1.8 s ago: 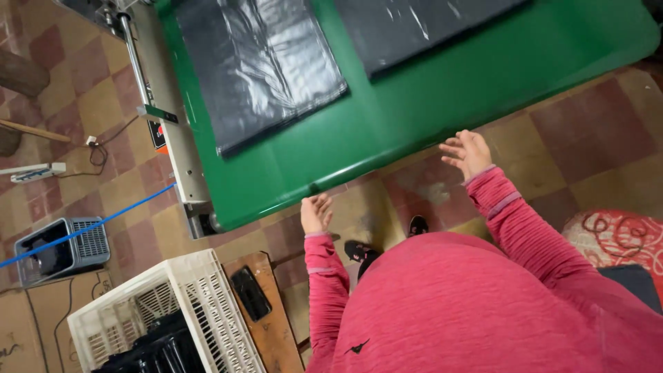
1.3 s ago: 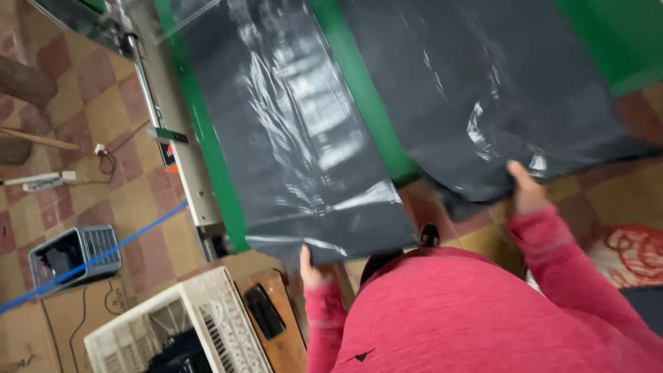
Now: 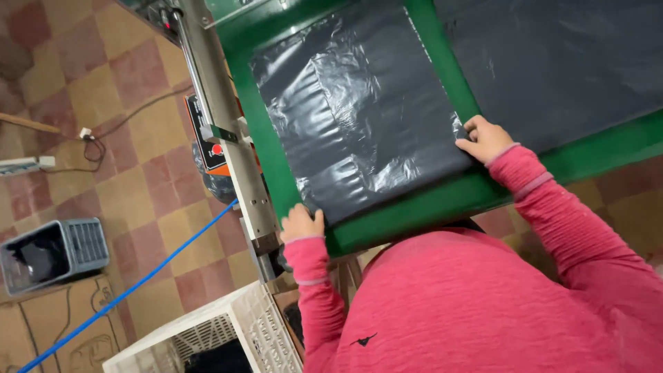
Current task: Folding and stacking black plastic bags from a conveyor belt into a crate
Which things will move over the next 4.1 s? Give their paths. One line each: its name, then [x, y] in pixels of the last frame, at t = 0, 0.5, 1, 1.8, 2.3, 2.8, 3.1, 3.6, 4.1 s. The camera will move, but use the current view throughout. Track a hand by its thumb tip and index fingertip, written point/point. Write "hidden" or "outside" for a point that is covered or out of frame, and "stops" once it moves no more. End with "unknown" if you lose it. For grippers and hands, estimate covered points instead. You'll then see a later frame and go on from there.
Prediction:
black plastic bag: [354, 114] [367, 111] [371, 120] [384, 148] [385, 146] [402, 148] [407, 157] [420, 139] [420, 139]
black plastic bag: [559, 62] [559, 62] [559, 62] [559, 62] [559, 62] [559, 62] [535, 77] [540, 61] [522, 77]
left hand: [320, 213]/[309, 218] [397, 127]/[376, 101] [289, 121]/[324, 112] [376, 135]/[366, 113] [349, 220]/[338, 218] [350, 165]/[343, 171] [372, 166]/[352, 155] [549, 168]/[524, 147] [483, 60]/[457, 45]
right hand: [456, 142]/[466, 129] [379, 28]/outside [406, 36]/[399, 26] [359, 133]/[356, 110] [367, 220]/[352, 183] [432, 170]/[431, 167] [570, 116]/[569, 109] outside [647, 54]/[655, 39]

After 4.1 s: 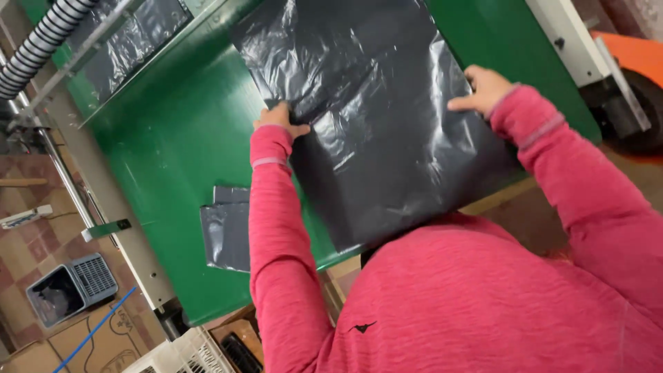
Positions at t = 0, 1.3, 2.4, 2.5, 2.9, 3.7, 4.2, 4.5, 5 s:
black plastic bag: [230, 230] [230, 230] [230, 230] [230, 230] [230, 230] [239, 238] [260, 212] [260, 208] [259, 202]
black plastic bag: [373, 119] [370, 82] [405, 128] [427, 134] [439, 107] [368, 163] [305, 222] [250, 219] [252, 214]
left hand: [310, 128]/[288, 114] [257, 94]/[302, 83] [412, 188]/[405, 181] [409, 139]/[403, 147] [389, 91]/[384, 103] [258, 208]/[248, 200] [220, 215]/[216, 216] [203, 202]/[218, 203] [219, 198]/[215, 196]
right hand: [448, 106]/[462, 84] outside [404, 205]/[391, 177] [433, 208]/[411, 185] [486, 137]/[471, 134] [413, 149]/[419, 137] [357, 219]/[352, 194] [290, 206]/[294, 191] [291, 214]/[295, 196]

